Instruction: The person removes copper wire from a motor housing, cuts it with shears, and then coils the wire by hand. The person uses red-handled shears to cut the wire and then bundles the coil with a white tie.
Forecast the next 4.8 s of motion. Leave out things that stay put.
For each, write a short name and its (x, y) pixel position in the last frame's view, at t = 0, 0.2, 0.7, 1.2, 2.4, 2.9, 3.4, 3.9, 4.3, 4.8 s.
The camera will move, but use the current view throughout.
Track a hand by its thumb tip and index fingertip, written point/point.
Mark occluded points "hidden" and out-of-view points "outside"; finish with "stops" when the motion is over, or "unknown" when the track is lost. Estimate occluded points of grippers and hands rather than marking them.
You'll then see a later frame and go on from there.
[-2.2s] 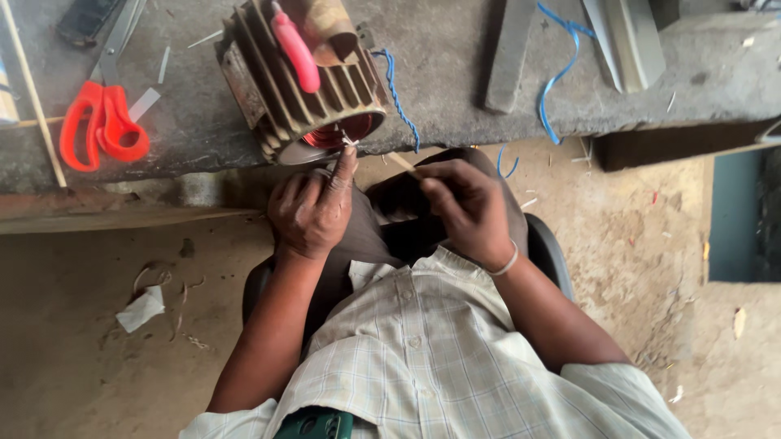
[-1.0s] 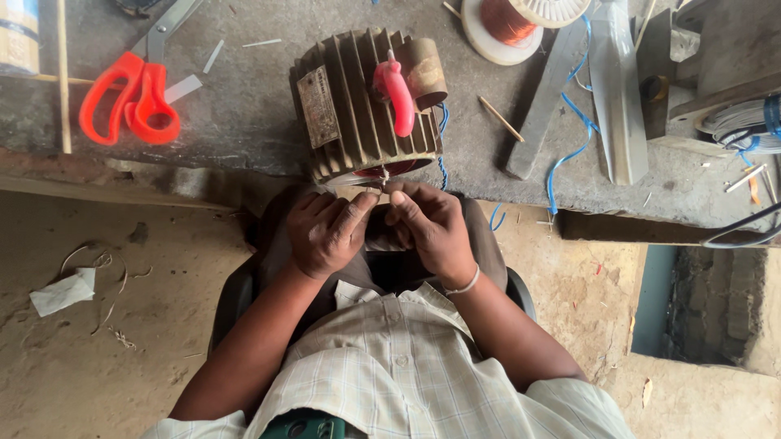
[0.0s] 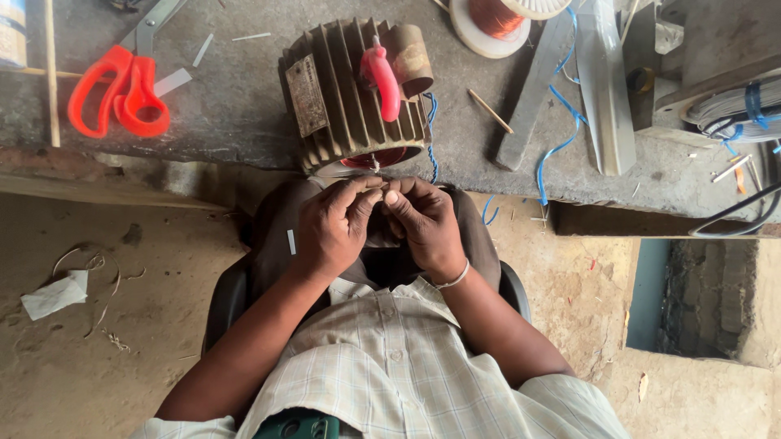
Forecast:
finned motor housing: (354, 95) (354, 95) (354, 95) (354, 95) (354, 95) (354, 95) (342, 163) (353, 103) (346, 117) (345, 107)
left hand: (375, 192)/(373, 180) (383, 197)/(382, 190) (369, 196)/(373, 177) (355, 190)/(366, 197) (359, 202)/(371, 180) (344, 209)/(354, 203) (299, 141)/(310, 153) (265, 20)/(274, 31) (251, 30)/(260, 45) (245, 11)/(256, 32)
right hand: (388, 195)/(383, 197) (394, 196)/(390, 193) (395, 189)/(391, 206) (374, 199)/(380, 175) (453, 339)/(461, 342) (426, 133)/(429, 47) (397, 122)/(407, 80) (370, 241)/(395, 173) (380, 204)/(387, 163) (377, 196)/(384, 156)

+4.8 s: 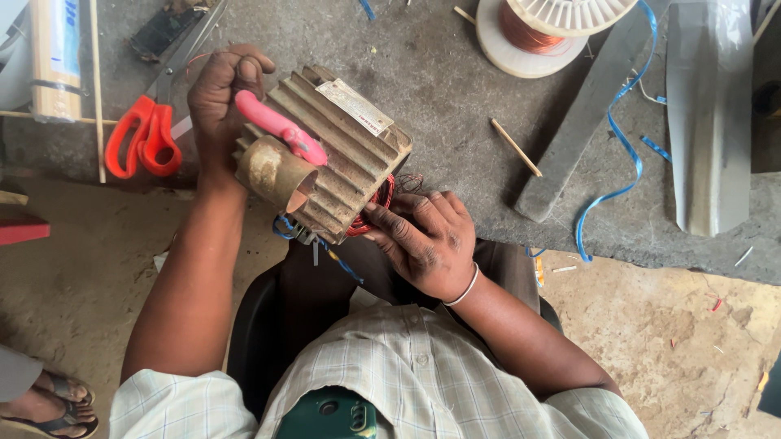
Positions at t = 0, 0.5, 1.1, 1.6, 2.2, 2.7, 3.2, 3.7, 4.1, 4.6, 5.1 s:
finned motor housing: (323, 155) (324, 145) (331, 133) (330, 129) (329, 136) (328, 139) (336, 137) (337, 135) (335, 131) (334, 132) (323, 127)
left hand: (253, 56)/(268, 72) (251, 42)/(264, 57) (245, 103)/(248, 85) (279, 127)/(243, 73) (275, 122)/(261, 91) (274, 125)/(266, 96) (274, 127)/(268, 99) (275, 127)/(264, 92) (281, 124)/(272, 92) (283, 127)/(282, 94) (276, 134)/(277, 100)
right hand: (365, 236)/(367, 202) (369, 233)/(371, 201) (389, 219)/(354, 205) (393, 190)/(406, 195) (385, 217)/(349, 201) (400, 223)/(353, 205) (391, 217)/(363, 203) (375, 188)/(379, 174) (387, 193)/(395, 184) (380, 199)/(401, 186) (392, 184)/(405, 184)

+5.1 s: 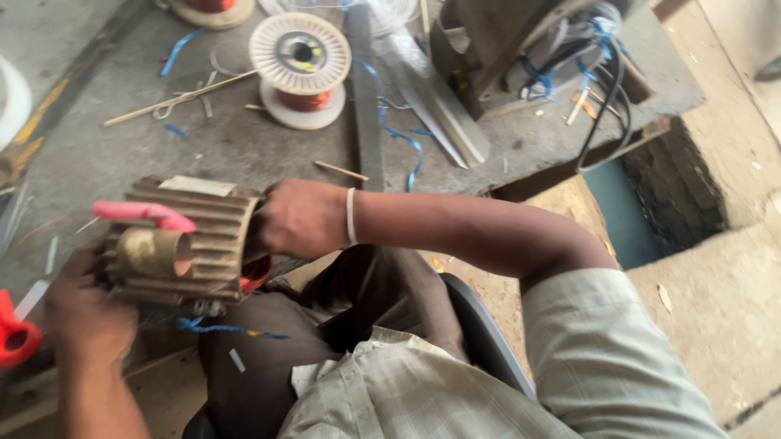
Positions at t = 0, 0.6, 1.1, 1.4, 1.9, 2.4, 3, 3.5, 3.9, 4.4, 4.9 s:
finned motor housing: (183, 241) (173, 245) (176, 245) (192, 243) (188, 221) (183, 224) (178, 236) (189, 236) (201, 232) (196, 216) (194, 217)
left hand: (138, 262)/(124, 232) (135, 261)/(109, 244) (145, 251)/(114, 238) (44, 267)/outside (246, 193)/(236, 170) (240, 205)/(230, 183) (194, 200)/(196, 183) (269, 207)/(249, 189) (257, 263)/(155, 251) (226, 254)/(112, 212) (225, 252)/(115, 211)
right hand: (274, 243)/(285, 239) (260, 268)/(238, 263) (261, 273)/(234, 254) (277, 269)/(252, 267) (295, 252)/(285, 239) (283, 260)/(259, 253) (275, 277)/(267, 260) (301, 258)/(274, 244) (302, 275)/(283, 262) (290, 275)/(265, 273) (291, 273)/(256, 270)

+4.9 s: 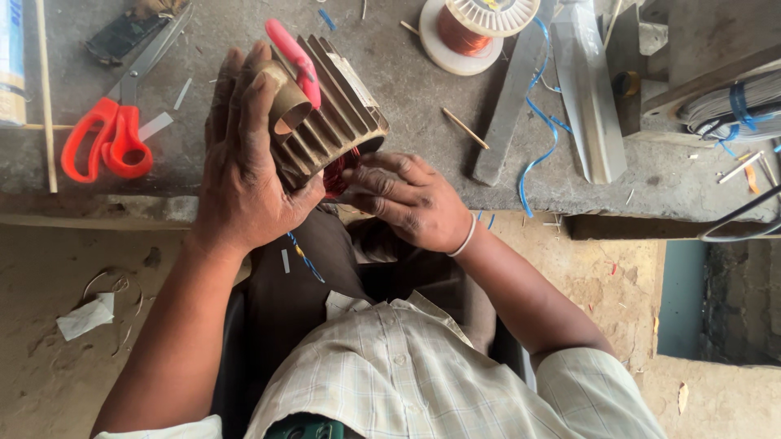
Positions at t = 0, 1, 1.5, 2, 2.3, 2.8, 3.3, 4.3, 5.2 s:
thin copper wire strand: hidden (373, 196) (396, 250) (433, 263) (382, 254) (370, 263) (355, 255) (367, 228) (379, 228)
left hand: (327, 162)/(263, 78) (338, 171)/(263, 78) (389, 293)/(391, 249) (389, 296)/(408, 277) (361, 278)/(361, 266) (376, 279)/(383, 271) (343, 258)/(349, 251) (329, 233)/(324, 228) (346, 237)/(339, 224)
right hand: (375, 208)/(348, 192) (369, 220)/(369, 205) (445, 300)/(434, 281) (466, 250)/(465, 245) (402, 235)/(399, 229) (374, 273)/(372, 264) (373, 271)/(367, 258) (373, 170)/(377, 165) (398, 261)/(427, 243)

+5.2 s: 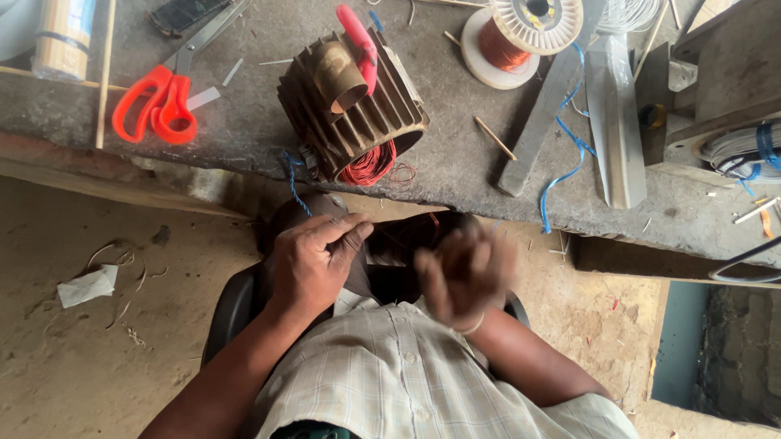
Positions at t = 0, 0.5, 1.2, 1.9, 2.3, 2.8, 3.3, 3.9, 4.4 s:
thin copper wire strand: (403, 223) (375, 231) (382, 215) (380, 204) (375, 211) (365, 211) (363, 206) hidden hidden
left hand: (369, 228)/(364, 214) (371, 235)/(379, 230) (367, 226)/(372, 247) (351, 218)/(364, 228) (351, 220)/(364, 230) (349, 222)/(360, 231) (339, 221)/(353, 229) (343, 195)/(332, 184) (347, 192)/(348, 180)
right hand: (418, 257)/(450, 242) (389, 239)/(380, 222) (397, 201)/(393, 198) (399, 149)/(399, 135) (387, 150)/(389, 139) (383, 160)/(385, 150) (384, 159)/(384, 152) (377, 167)/(363, 152) (379, 168)/(363, 157)

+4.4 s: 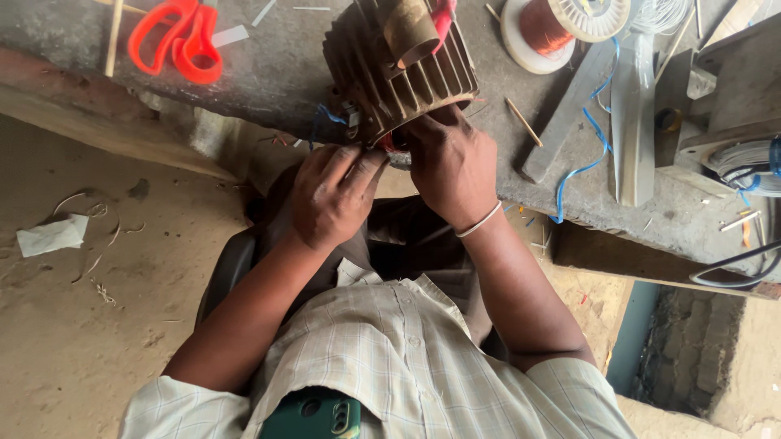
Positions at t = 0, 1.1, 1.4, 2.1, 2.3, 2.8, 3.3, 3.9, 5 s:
thin copper wire strand: hidden (455, 126) (454, 127) (434, 141) (422, 152) (432, 113) hidden hidden (409, 168)
left hand: (377, 162)/(382, 149) (402, 158)/(393, 157) (401, 155)/(393, 151) (401, 173)/(383, 167) (392, 158)/(390, 164) (371, 179)/(363, 179) (381, 188)/(384, 179) (401, 256)/(394, 255) (385, 182)/(392, 180)
right hand: (414, 141)/(400, 127) (415, 145)/(394, 133) (417, 152)/(392, 134) (459, 162)/(484, 152) (440, 155)/(464, 125) (423, 127)/(427, 121) (418, 127)/(425, 121) (398, 137)/(407, 124) (426, 176)/(425, 160)

